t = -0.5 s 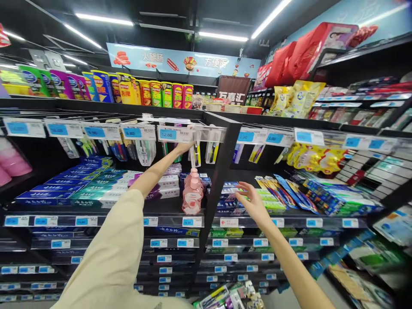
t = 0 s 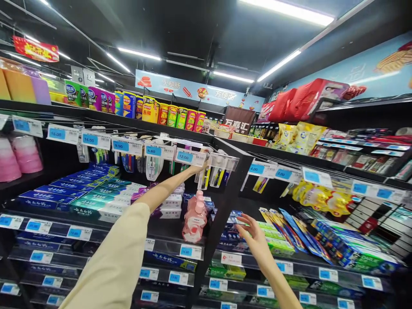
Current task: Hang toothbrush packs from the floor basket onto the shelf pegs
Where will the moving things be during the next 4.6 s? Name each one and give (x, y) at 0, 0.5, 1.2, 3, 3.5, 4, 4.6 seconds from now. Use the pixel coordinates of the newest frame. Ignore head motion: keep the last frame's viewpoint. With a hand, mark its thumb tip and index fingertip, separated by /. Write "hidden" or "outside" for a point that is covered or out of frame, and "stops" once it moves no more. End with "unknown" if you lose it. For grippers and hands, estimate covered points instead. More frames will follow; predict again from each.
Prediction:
right hand: (238, 224)/(240, 215) (262, 253)/(258, 244) unknown

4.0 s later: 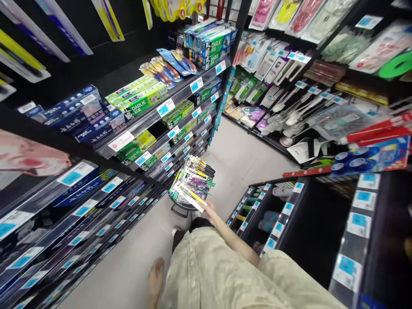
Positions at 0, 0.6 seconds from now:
yellow toothbrush in white pack: (193, 197) (201, 217)
right hand: (201, 199)/(201, 200) (203, 216)/(206, 216)

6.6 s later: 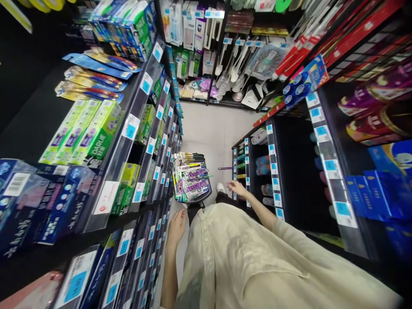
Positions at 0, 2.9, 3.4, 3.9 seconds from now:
purple and green toothbrush pack: (225, 168) hidden hidden (182, 285)

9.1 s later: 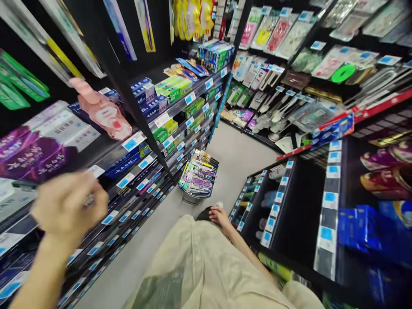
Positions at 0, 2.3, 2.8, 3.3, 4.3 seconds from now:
purple and green toothbrush pack: hidden (208, 181) (208, 181) (208, 186) (154, 227)
purple and green toothbrush pack: hidden hidden hidden (207, 188) (151, 234)
right hand: (210, 209)/(211, 208) (219, 181)/(218, 182) (218, 181)/(218, 182) (219, 184)/(219, 184) (175, 226)/(175, 219)

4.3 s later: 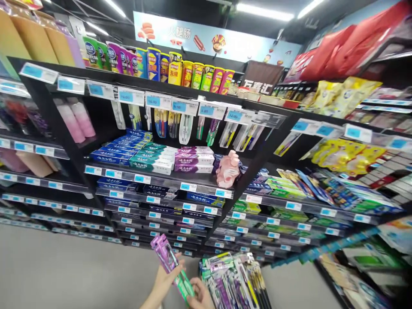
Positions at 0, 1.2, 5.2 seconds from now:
purple and green toothbrush pack: (176, 266) (208, 262) hidden
purple and green toothbrush pack: (169, 267) (187, 273) hidden
left hand: (182, 265)/(182, 257) (199, 267)/(191, 263) unknown
right hand: (186, 298)/(190, 290) outside/(217, 296) unknown

